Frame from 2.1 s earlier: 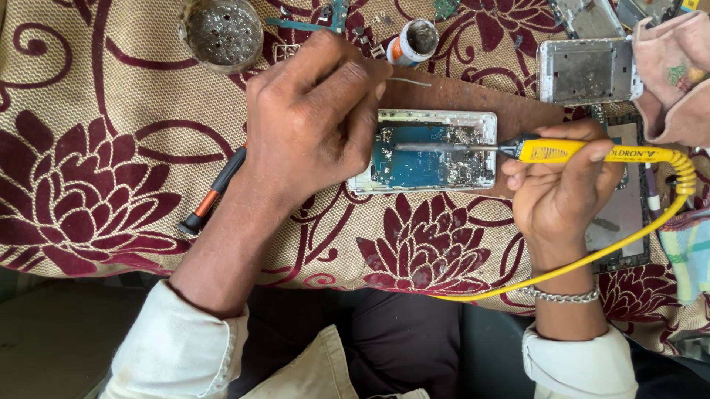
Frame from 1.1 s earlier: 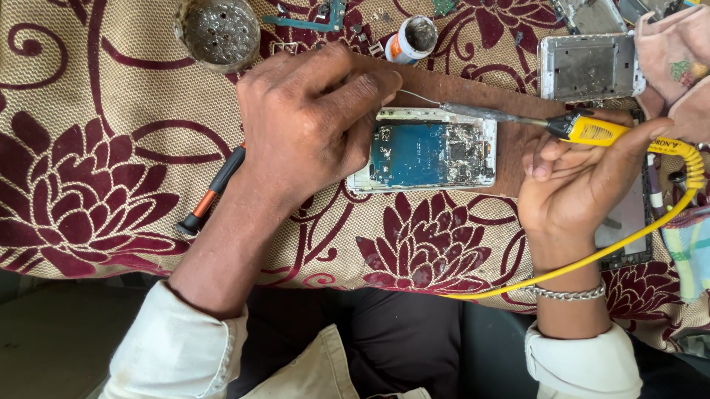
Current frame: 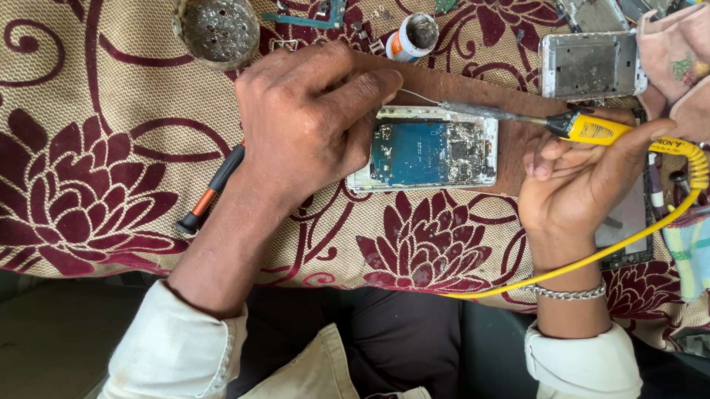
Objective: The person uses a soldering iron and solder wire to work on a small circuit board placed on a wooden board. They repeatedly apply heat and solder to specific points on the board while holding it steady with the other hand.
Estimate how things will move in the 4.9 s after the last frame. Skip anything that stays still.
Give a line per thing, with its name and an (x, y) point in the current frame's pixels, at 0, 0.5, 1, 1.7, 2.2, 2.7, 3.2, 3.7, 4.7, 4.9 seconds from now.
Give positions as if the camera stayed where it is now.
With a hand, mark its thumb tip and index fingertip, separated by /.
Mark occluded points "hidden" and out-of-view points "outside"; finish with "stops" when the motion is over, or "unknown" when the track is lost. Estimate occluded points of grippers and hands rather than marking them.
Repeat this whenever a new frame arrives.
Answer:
thin solder wire: (415, 94) (417, 96) (417, 98) (419, 99) (419, 100) (421, 101) stops
left hand: (358, 92)/(395, 77) (366, 86)/(399, 78) (365, 96)/(397, 82) (371, 99)/(401, 82) (372, 104)/(400, 87) (373, 109)/(401, 90) (377, 113)/(407, 87) (377, 116)/(407, 93) (378, 122)/(413, 95) (380, 121)/(415, 94)
right hand: (651, 157)/(583, 160) (656, 154)/(595, 140) (656, 153)/(591, 143) (653, 157)/(590, 149) (653, 154)/(593, 142) (651, 156)/(578, 168) (656, 151)/(588, 145) (654, 153)/(594, 142) (655, 152)/(585, 144) (655, 149)/(585, 141)

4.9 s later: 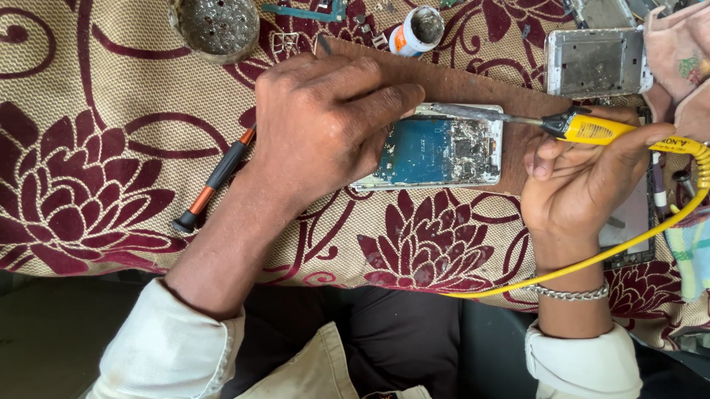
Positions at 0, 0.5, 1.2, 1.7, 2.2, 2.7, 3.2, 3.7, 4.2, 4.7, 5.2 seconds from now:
yellow soldering iron: (584, 130) (584, 129) (587, 129) (554, 140) (547, 144) (542, 141) (542, 140) (538, 140) (537, 140) (537, 141) (539, 147)
thin solder wire: (424, 103) (422, 100) hidden hidden hidden hidden (322, 0) (288, 29) hidden hidden hidden
left hand: (380, 118)/(417, 90) (382, 118)/(409, 92) (353, 73)/(384, 43) (348, 72)/(396, 23) (349, 73)/(396, 32) (351, 66)/(394, 28) outside/(348, 2) outside outside outside/(294, 11) (313, 11)/outside
right hand: (657, 149)/(586, 140) (661, 148)/(588, 137) (656, 153)/(579, 161) (625, 158)/(566, 144) (618, 155)/(557, 148) (612, 150)/(550, 148) (611, 148)/(550, 147) (606, 149)/(550, 145) (604, 151)/(552, 143) (605, 153)/(555, 138) (612, 160)/(555, 146)

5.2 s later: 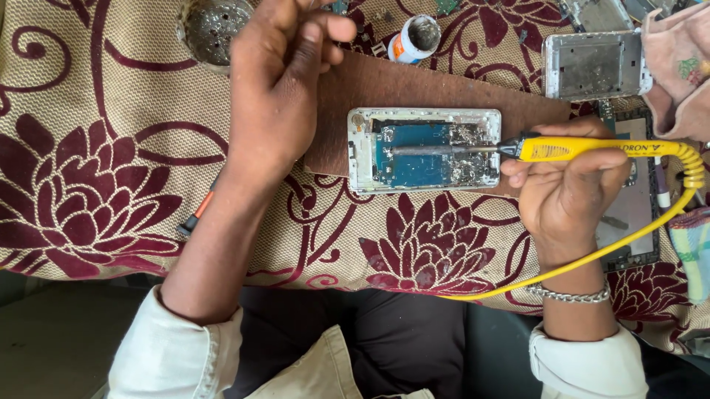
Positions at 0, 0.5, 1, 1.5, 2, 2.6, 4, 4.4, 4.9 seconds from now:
thin solder wire: hidden (358, 23) (380, 12) (374, 40) (376, 46) hidden hidden hidden hidden
left hand: (315, 21)/outside (331, 24)/(328, 24) (344, 32)/(350, 5) (330, 51)/(352, 31) (333, 57)/(356, 36) (332, 64)/(360, 46) (344, 67)/(367, 50) (337, 72)/(369, 52) (338, 72)/(370, 52)

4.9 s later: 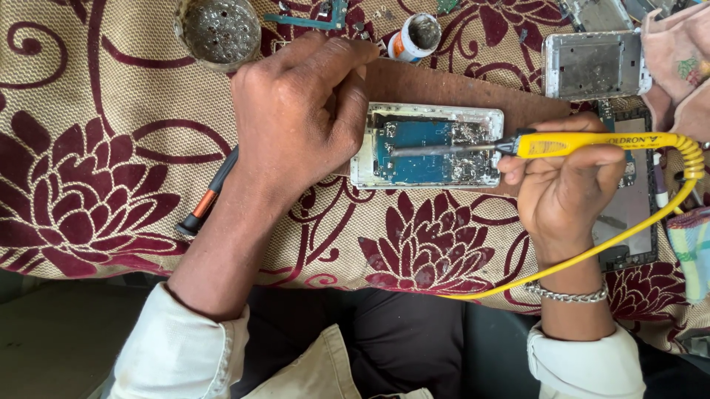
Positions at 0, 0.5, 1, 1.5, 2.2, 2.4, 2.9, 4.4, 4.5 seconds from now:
yellow soldering iron: (539, 145) (541, 137) (540, 138) (547, 134) (562, 130) (562, 131) (560, 129) (545, 132) (541, 131)
left hand: (339, 70)/(371, 50) (343, 75)/(374, 51) (342, 73)/(374, 51) (343, 73)/(374, 49) (342, 73)/(371, 51) (343, 73)/(372, 51) (343, 72)/(375, 50) (337, 80)/(364, 68) (336, 79)/(358, 68)
right hand: (619, 150)/(551, 145) (614, 146)/(555, 140) (612, 150)/(555, 138) (620, 146)/(560, 135) (639, 144)/(571, 141) (637, 142)/(568, 144) (633, 141)/(565, 143) (615, 142)/(555, 136) (610, 138)/(550, 134)

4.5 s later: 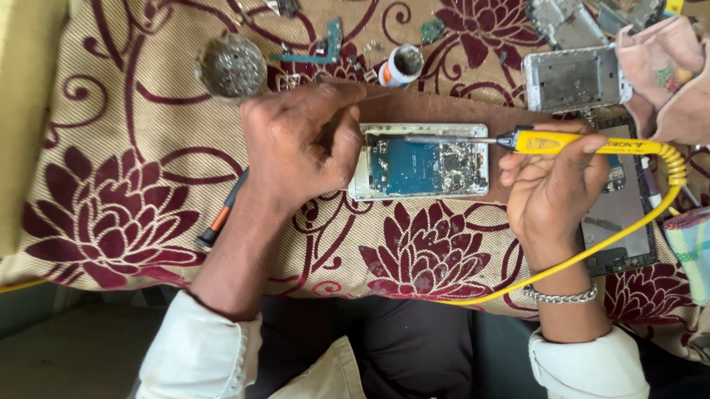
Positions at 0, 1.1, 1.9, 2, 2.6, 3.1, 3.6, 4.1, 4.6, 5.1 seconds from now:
yellow soldering iron: (536, 142) (530, 133) (516, 194) (511, 194) (516, 194) (500, 193) (509, 192) (506, 192) (503, 191) (497, 192)
white phone frame with blue circuit board: (418, 162) (411, 140) (392, 188) (391, 189) (395, 189) (392, 193) (393, 193) (390, 193) (386, 185) (383, 183)
brown wooden board: (432, 117) (432, 123) (410, 181) (410, 184) (415, 199) stops
left hand: (337, 105)/(357, 94) (350, 77)/(341, 72) (313, 173)/(309, 164) (312, 179)/(312, 173) (322, 199)/(318, 192) (315, 204)/(309, 197) (323, 201)/(311, 194) (339, 205)/(329, 193) (342, 209)/(331, 198) (336, 210)/(328, 199)
right hand: (603, 145)/(546, 144) (588, 116)/(533, 108) (565, 188)/(516, 175) (559, 191)/(513, 173) (583, 178)/(520, 170) (561, 181)/(504, 171) (583, 176)/(519, 169) (578, 179)/(516, 173) (574, 180)/(512, 174) (565, 182)/(506, 174)

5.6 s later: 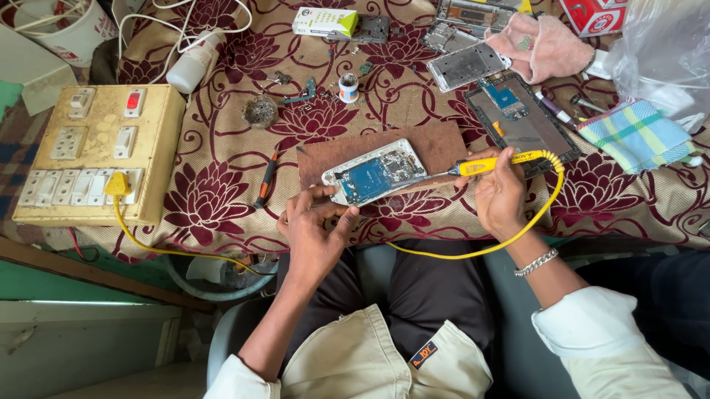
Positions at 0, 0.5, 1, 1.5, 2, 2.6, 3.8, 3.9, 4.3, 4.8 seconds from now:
right hand: (516, 140)/(475, 154) (517, 139)/(474, 153) (518, 138)/(475, 154) (519, 140)/(475, 153) (521, 139)/(477, 151) (522, 138)/(479, 152) (525, 136)/(478, 150) (525, 135)/(479, 150) (526, 136)/(481, 150) (517, 132)/(492, 144)

